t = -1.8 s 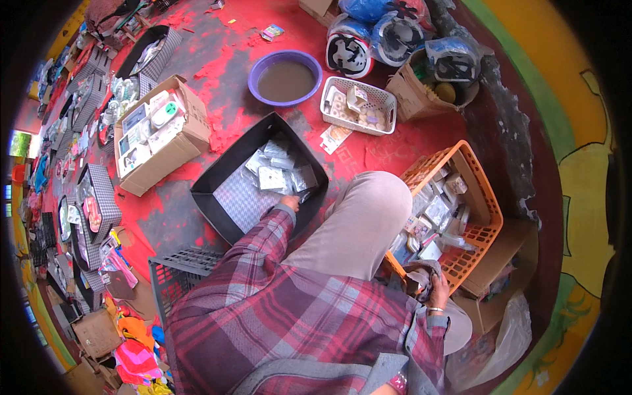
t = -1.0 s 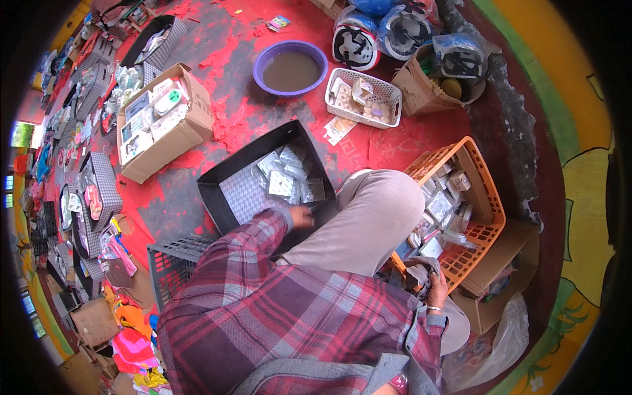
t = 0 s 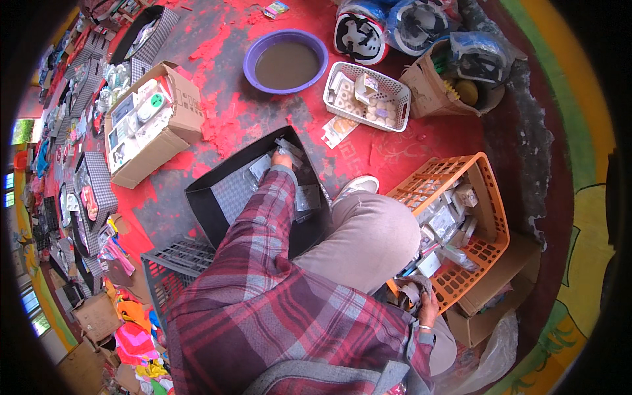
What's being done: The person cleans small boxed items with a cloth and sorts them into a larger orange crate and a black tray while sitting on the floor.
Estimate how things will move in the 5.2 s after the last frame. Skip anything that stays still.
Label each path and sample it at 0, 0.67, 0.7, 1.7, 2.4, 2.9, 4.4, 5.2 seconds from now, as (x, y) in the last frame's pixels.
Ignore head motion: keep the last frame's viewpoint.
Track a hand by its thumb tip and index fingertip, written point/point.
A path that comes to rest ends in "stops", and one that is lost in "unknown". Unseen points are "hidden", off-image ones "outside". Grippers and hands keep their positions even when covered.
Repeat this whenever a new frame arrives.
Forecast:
small wrapped white box: (279, 188) (279, 188) (279, 188) (279, 188) (279, 188) (279, 188) (285, 196) (299, 195)
small clear-wrapped box: (260, 169) (260, 169) (260, 169) (272, 159) (274, 157) (284, 150) stops
small clear-wrapped box: (287, 155) (296, 140) (293, 141) (291, 146) stops
left hand: (285, 152)/(282, 148) (298, 146)/(285, 146) (297, 147)/(284, 145) (276, 166)/(275, 167) (279, 161)/(274, 164) (286, 149)/(281, 144) (285, 200)/(274, 188) (303, 196)/(302, 195)

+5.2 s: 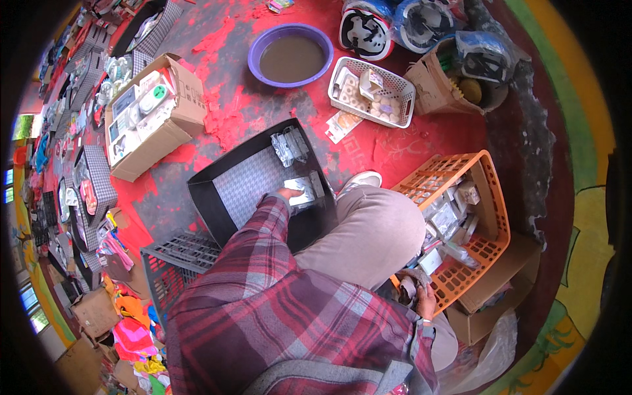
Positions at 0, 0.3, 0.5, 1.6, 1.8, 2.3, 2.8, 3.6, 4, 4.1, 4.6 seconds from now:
grey cleaning cloth: (410, 285) (408, 286) (410, 285) (409, 285) (410, 287) (412, 286) (411, 284) (410, 288) (416, 285) (422, 285) (483, 303)
small wrapped white box: (299, 191) (269, 189) (258, 165) (279, 143) stops
small wrapped box with label: (316, 185) (316, 185) (316, 185) (316, 185) (316, 185) (311, 183) (287, 191) (264, 145) (264, 144) (260, 144) (303, 180)
left hand: (301, 192)/(300, 191) (271, 187)/(271, 185) (261, 165)/(253, 165) (281, 146)/(278, 140) (273, 146)/(266, 148) (312, 187)/(299, 187) (285, 191)/(277, 189) (264, 148)/(265, 146) (261, 148)/(262, 146) (253, 147)/(252, 146) (379, 71)/(383, 69)
right hand: (419, 287)/(423, 281) (419, 286)/(423, 281) (419, 286)/(422, 280) (420, 287)/(422, 282) (421, 286)/(423, 281) (422, 289)/(423, 282) (422, 287)/(423, 281) (419, 288)/(421, 282) (426, 287)/(428, 280) (434, 287)/(435, 279) (499, 312)/(492, 301)

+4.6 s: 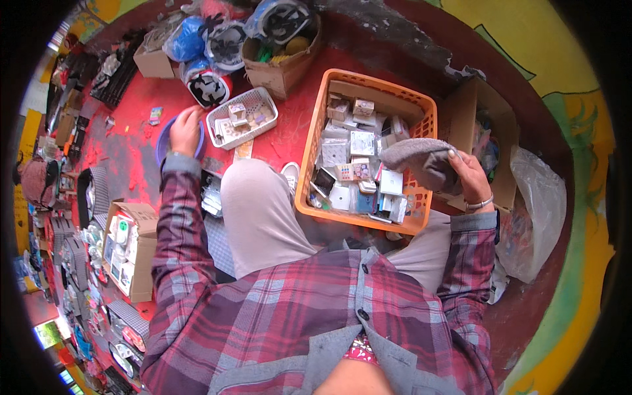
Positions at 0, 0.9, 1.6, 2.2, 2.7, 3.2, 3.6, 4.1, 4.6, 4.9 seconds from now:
grey cleaning cloth: (423, 162) (504, 171) (400, 142) (408, 149) (372, 146) (401, 139) (393, 148) (403, 136) (425, 134) (422, 140)
white box in clear zip bag: (336, 153) (358, 144) (404, 113) (384, 131) (371, 137) (374, 125) (384, 138) (388, 148) (389, 150) (381, 165)
left hand: (197, 114)/(201, 109) (356, 156)/(362, 131) (393, 149)/(409, 132) (363, 118)/(392, 119) (376, 140)/(389, 131) (378, 143)/(363, 108) (379, 167)/(388, 128) (391, 161)/(384, 122) (377, 144)/(380, 143) (375, 157)/(376, 153)
right hand: (448, 152)/(434, 152) (526, 181)/(519, 161) (396, 181)/(390, 164) (424, 128)/(412, 124) (373, 145)/(380, 125) (419, 132)/(401, 120) (392, 136)/(389, 127) (408, 129)/(407, 129) (436, 123)/(421, 125) (430, 132)/(408, 122)

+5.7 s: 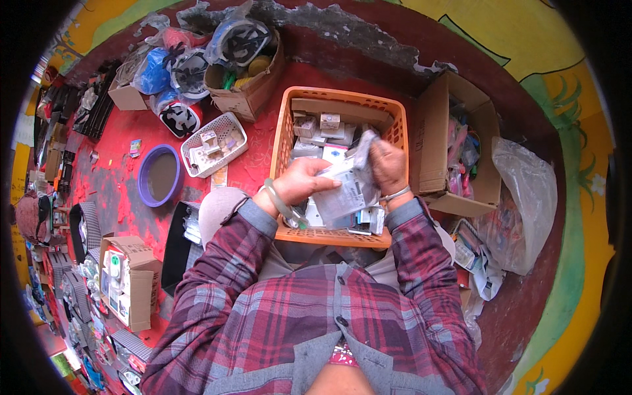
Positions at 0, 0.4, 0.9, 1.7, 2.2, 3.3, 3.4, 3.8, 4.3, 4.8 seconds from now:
grey cleaning cloth: (365, 158) (392, 157) (344, 177) (332, 175) (376, 143) (333, 174) (329, 173) (335, 169) (337, 164) (390, 157)
white box in clear zip bag: (343, 190) (317, 140) (329, 162) (321, 164) (300, 145) (312, 155) (320, 153) (326, 155) (329, 155) (318, 160)
left hand: (335, 183)/(339, 174) (306, 145)/(308, 136) (337, 164)/(341, 159) (309, 156)/(321, 153) (277, 137)/(290, 128) (286, 138)/(304, 141) (296, 144)/(310, 153) (311, 149)/(317, 161) (311, 146)/(316, 155) (289, 136)/(301, 137)
right hand: (376, 139)/(375, 145) (404, 128)/(383, 126) (360, 148)/(354, 147) (327, 165)/(337, 157) (380, 153)/(365, 144) (340, 165)/(330, 158) (335, 166)/(331, 155) (341, 154)/(333, 151) (337, 165)/(339, 155) (414, 126)/(400, 125)

